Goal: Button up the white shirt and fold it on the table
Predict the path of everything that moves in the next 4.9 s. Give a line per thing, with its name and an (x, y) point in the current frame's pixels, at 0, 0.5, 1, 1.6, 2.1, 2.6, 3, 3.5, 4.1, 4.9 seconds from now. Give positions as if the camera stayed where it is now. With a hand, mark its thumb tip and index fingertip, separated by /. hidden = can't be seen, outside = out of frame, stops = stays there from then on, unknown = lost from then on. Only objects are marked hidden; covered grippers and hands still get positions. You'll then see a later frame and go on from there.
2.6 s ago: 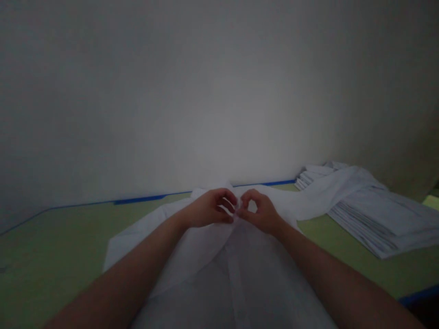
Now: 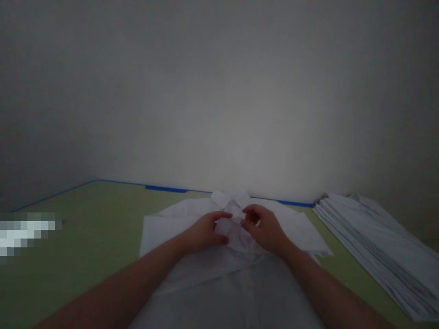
white long-sleeved shirt: (237, 265) (238, 270) (237, 272) (238, 273) (238, 272) (238, 275) stops
left hand: (225, 244)/(232, 215) (229, 235)/(224, 234) (233, 230)/(223, 237) (234, 232)/(226, 240) (238, 234)/(236, 227) (241, 239)/(232, 239) (237, 238)/(237, 239) (237, 241)/(233, 242) (238, 241)/(234, 245) (237, 238)/(238, 237)
right hand: (241, 225)/(241, 215) (243, 228)/(246, 216) (235, 228)/(234, 228) (238, 235)/(232, 231) (243, 238)/(236, 236) (242, 242)/(242, 241) (242, 240)/(242, 240) (241, 242)/(239, 239) (242, 243)/(243, 241) (244, 237)/(244, 235)

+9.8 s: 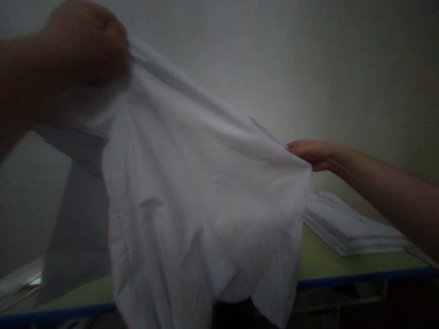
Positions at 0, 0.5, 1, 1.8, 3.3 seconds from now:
white long-sleeved shirt: (195, 192) (221, 207) (238, 218) (234, 250) (234, 249)

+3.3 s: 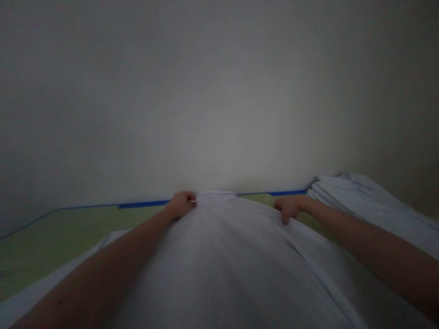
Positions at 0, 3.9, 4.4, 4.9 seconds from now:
white long-sleeved shirt: (230, 265) (226, 249) (215, 269) (183, 265)
right hand: (286, 225)/(278, 220) (312, 186)/(307, 182) (264, 204)/(263, 202) (195, 221)/(180, 223)

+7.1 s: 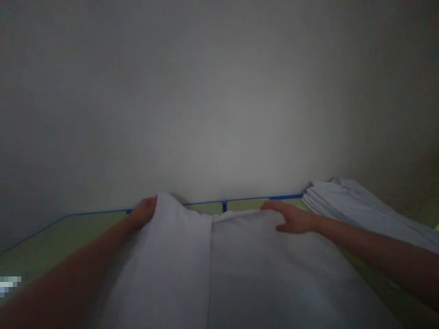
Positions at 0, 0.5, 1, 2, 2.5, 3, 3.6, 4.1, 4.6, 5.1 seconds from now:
white long-sleeved shirt: (226, 270) (220, 255) (222, 252) (226, 258) (227, 255) (222, 261) (220, 275) (217, 299) (222, 281) (224, 270)
left hand: (163, 202)/(166, 206) (150, 209)/(152, 211) (156, 215)/(153, 216) (158, 220)/(163, 209) (158, 214)/(159, 211) unknown
right hand: (280, 239)/(263, 214) (297, 219)/(288, 216) (293, 203)/(287, 195) (302, 207)/(304, 210) (295, 201)/(296, 197) (276, 213)/(279, 210) outside outside unknown

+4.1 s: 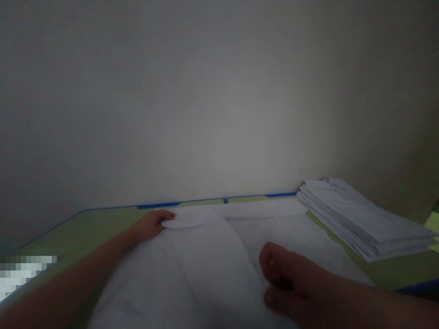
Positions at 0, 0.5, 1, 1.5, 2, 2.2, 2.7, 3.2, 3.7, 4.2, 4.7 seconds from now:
white long-sleeved shirt: (223, 265) (225, 263) (228, 249) (227, 245) (228, 246) (230, 246) (232, 247) (231, 248) (228, 242) (229, 244) (228, 246)
left hand: (165, 226)/(174, 222) (170, 229)/(174, 227) (165, 221)/(172, 212) (169, 209)/(173, 211) (173, 209)/(174, 211) (179, 209)/(180, 203) (206, 219)/(212, 217) (185, 209)/(183, 206) (184, 201)/(181, 209) (174, 216)/(182, 209) (185, 216)/(190, 204)

